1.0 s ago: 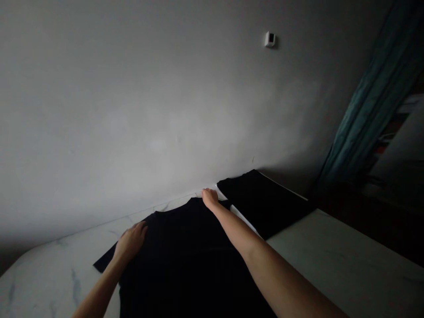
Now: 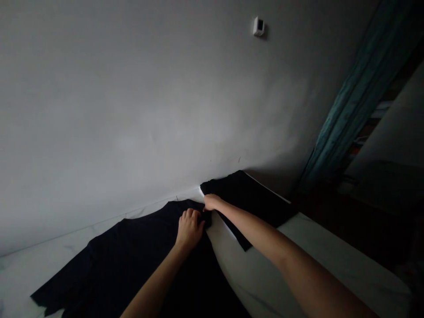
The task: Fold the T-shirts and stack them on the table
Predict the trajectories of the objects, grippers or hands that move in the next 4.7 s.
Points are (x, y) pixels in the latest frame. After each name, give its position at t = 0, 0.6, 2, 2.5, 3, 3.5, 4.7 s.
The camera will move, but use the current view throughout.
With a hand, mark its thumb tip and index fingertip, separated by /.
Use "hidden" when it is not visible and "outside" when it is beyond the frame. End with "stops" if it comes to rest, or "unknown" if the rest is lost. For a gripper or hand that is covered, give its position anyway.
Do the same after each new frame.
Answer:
dark navy T-shirt: (146, 269) (154, 266) (166, 270) (156, 271) (155, 275) outside outside
left hand: (202, 221)/(202, 217) (201, 217)/(203, 215) (152, 222)/(155, 219) (104, 231)/(105, 233) (119, 240)/(116, 230) outside/(124, 286) outside
right hand: (201, 206)/(202, 202) (197, 194)/(200, 192) (199, 207)/(199, 205) (175, 201)/(173, 201) (175, 210)/(175, 204) (173, 283)/(176, 251) (104, 291)/(97, 294)

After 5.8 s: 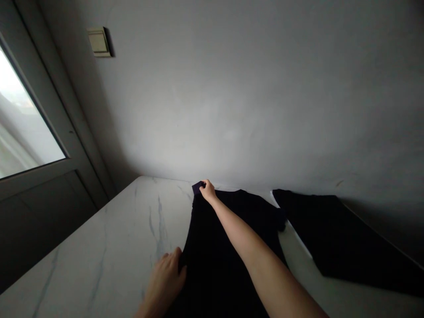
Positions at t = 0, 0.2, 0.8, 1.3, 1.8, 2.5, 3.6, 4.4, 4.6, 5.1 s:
dark navy T-shirt: (225, 252) (228, 253) (235, 255) (229, 249) (228, 236) (231, 240) (235, 247) (225, 227) (225, 227) (224, 233)
left hand: (181, 266)/(182, 254) (183, 285)/(191, 269) outside/(214, 300) (193, 221)/(197, 222) (205, 188)/(203, 185) (209, 190)/(211, 188) (210, 221)/(214, 211) (281, 214)/(278, 209) (273, 201)/(267, 198) unknown
right hand: (202, 187)/(200, 182) (211, 189)/(209, 183) (214, 197)/(216, 190) (215, 197)/(220, 191) (218, 200)/(216, 194) (215, 203)/(222, 194) unknown

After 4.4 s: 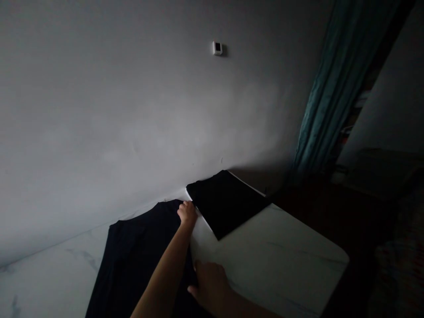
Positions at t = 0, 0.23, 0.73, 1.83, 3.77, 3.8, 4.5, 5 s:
dark navy T-shirt: (146, 261) (145, 262) (149, 267) (153, 276) (149, 267) (150, 267) (152, 261) (157, 263)
left hand: (193, 210)/(191, 206) (185, 202)/(181, 202) unknown
right hand: (192, 291)/(194, 274) (201, 302)/(198, 281) outside (168, 238)/(163, 237) (159, 248)/(146, 248) (159, 248)/(145, 248) (167, 202)/(166, 204) (163, 202)/(163, 201)

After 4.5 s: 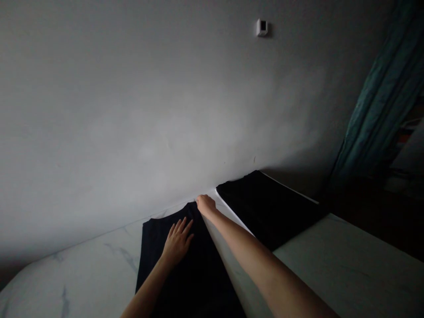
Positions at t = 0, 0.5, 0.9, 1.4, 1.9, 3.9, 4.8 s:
dark navy T-shirt: (182, 263) (186, 265) (190, 277) (190, 277) (190, 277) (185, 288) (180, 295)
left hand: (191, 235)/(192, 221) (193, 237)/(194, 222) (195, 238)/(189, 223) (148, 259)/(152, 241) outside (148, 247)/(150, 248) (163, 258)/(149, 248)
right hand: (198, 202)/(197, 203) (192, 201)/(192, 200) (186, 224)/(185, 214) (191, 244)/(189, 228) outside/(206, 287) (198, 225)/(199, 224) (186, 244)/(191, 226)

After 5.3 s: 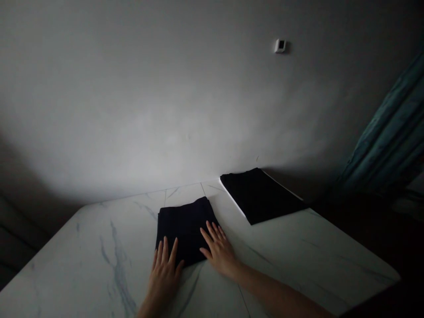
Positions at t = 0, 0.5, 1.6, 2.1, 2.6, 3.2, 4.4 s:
left hand: (179, 263)/(176, 243) (158, 207)/(160, 206) (166, 210)/(160, 211) (163, 213)/(160, 209) (161, 210)/(161, 209) (172, 244)/(172, 232) (157, 267)/(154, 272)

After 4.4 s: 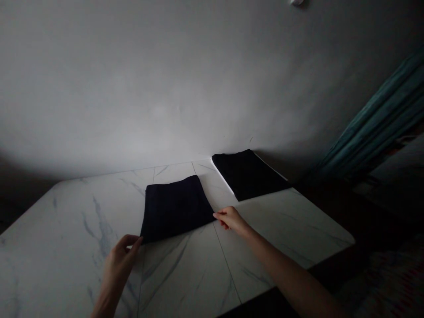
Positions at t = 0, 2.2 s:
dark navy T-shirt: (176, 207) (224, 171)
left hand: (143, 239)/(141, 243) (204, 156)/(199, 151)
right hand: (213, 215)/(216, 221) (247, 148)/(243, 147)

